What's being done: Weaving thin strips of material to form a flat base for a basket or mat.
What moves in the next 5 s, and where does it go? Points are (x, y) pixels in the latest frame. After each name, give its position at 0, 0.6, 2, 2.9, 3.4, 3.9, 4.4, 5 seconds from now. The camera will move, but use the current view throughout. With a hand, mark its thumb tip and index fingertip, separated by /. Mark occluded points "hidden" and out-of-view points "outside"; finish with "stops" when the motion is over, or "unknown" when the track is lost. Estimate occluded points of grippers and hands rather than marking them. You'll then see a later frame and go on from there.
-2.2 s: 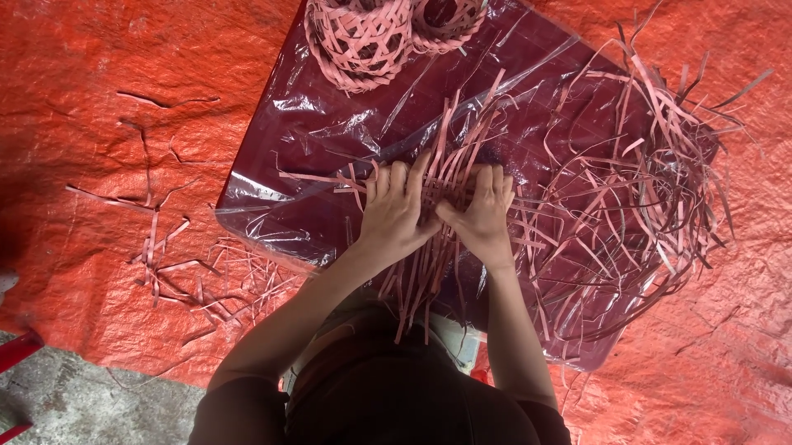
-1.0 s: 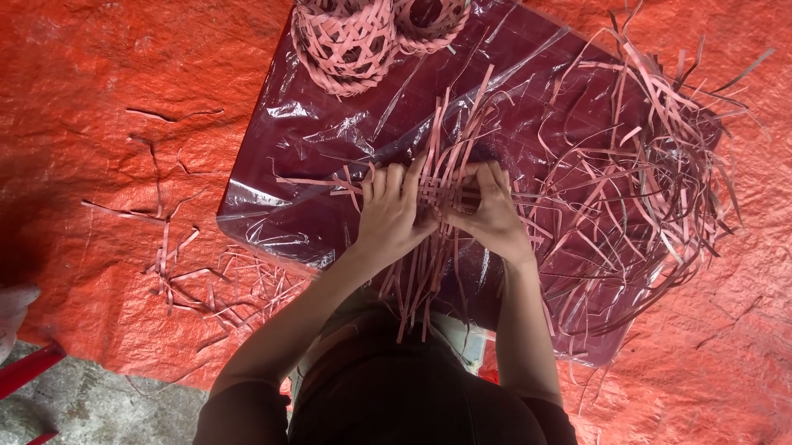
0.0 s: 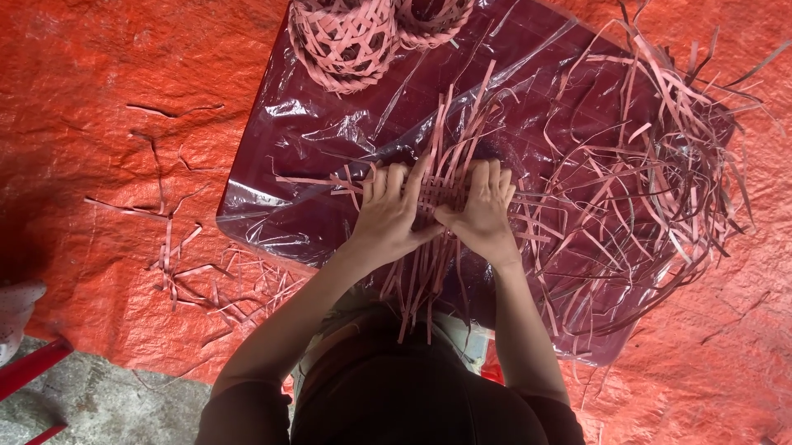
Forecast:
left hand: (436, 230)/(426, 153) (440, 235)/(423, 158) (434, 225)/(423, 154) (460, 228)/(425, 150) (480, 237)/(428, 149) (473, 233)/(427, 154) (473, 220)/(433, 151) (452, 227)/(435, 156)
right hand: (441, 217)/(462, 179) (441, 222)/(457, 183) (452, 200)/(466, 179) (465, 201)/(469, 177) (458, 204)/(463, 179) (458, 202)/(468, 177) (468, 181)/(474, 177) (464, 201)/(479, 178)

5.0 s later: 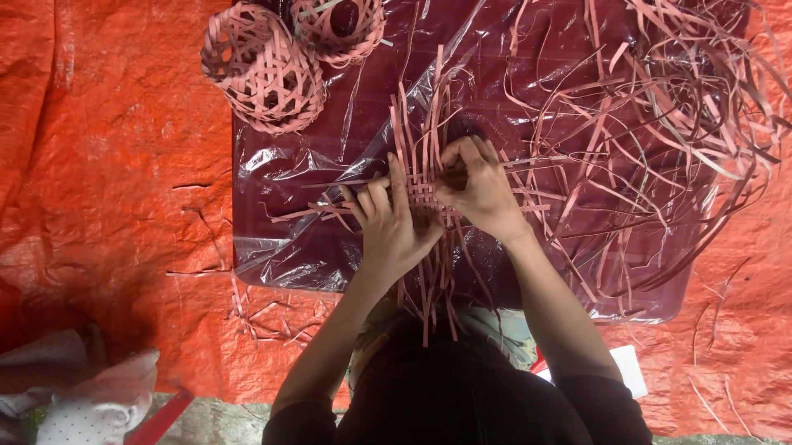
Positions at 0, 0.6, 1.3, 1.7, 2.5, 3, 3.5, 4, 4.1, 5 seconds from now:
left hand: (437, 220)/(392, 159) (438, 217)/(388, 158) (434, 217)/(387, 159) (429, 214)/(388, 157) (431, 215)/(394, 164) (430, 219)/(389, 157) (422, 225)/(391, 160) (414, 222)/(391, 162) (415, 223)/(392, 165) (424, 226)/(393, 165)
right hand: (441, 191)/(446, 165) (442, 192)/(447, 169) (434, 193)/(446, 168) (438, 196)/(441, 164) (429, 198)/(440, 164) (436, 192)/(445, 161) (428, 209)/(438, 164) (411, 229)/(453, 149) (410, 230)/(452, 148) (410, 235)/(450, 153)

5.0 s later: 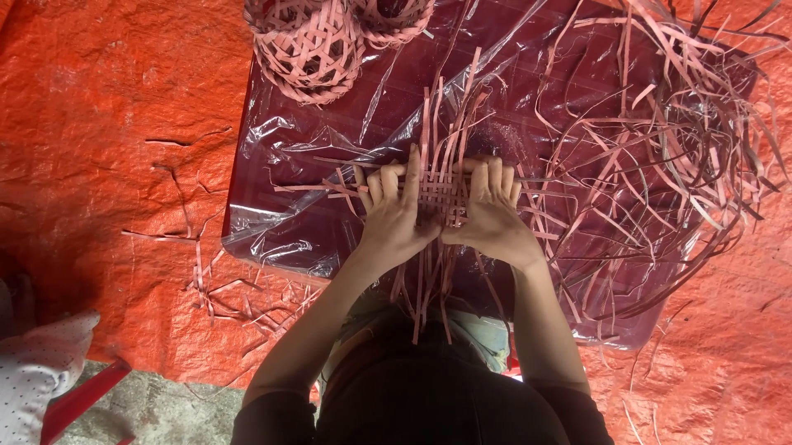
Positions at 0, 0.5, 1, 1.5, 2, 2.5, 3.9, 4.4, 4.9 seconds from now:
left hand: (431, 226)/(414, 160) (439, 226)/(415, 154) (445, 223)/(413, 152) (454, 223)/(414, 150) (455, 223)/(414, 153) (455, 224)/(414, 148) (446, 227)/(415, 152) (445, 227)/(414, 152) (439, 233)/(416, 152)
right hand: (428, 233)/(478, 158) (451, 201)/(461, 167) (459, 201)/(456, 167) (466, 173)/(473, 152) (470, 172)/(480, 150) (463, 184)/(473, 153) (447, 196)/(465, 165) (452, 196)/(464, 162) (443, 218)/(462, 155)

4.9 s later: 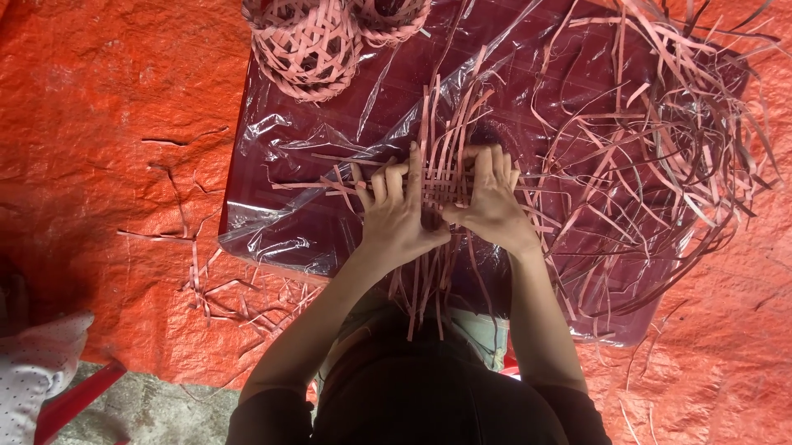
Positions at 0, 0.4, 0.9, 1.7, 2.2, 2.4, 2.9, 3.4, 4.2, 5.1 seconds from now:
left hand: (437, 230)/(413, 149) (441, 230)/(414, 151) (448, 228)/(412, 153) (428, 227)/(412, 155) (429, 228)/(412, 156) (432, 229)/(412, 150) (432, 231)/(412, 152) (423, 215)/(415, 161) (406, 202)/(413, 185) (402, 196)/(408, 191)
right hand: (441, 215)/(459, 152) (448, 214)/(461, 154) (440, 222)/(462, 152) (442, 232)/(454, 160) (453, 233)/(453, 160) (446, 215)/(456, 152) (448, 205)/(459, 159) (448, 199)/(456, 158) (454, 210)/(451, 187) (460, 212)/(457, 195)

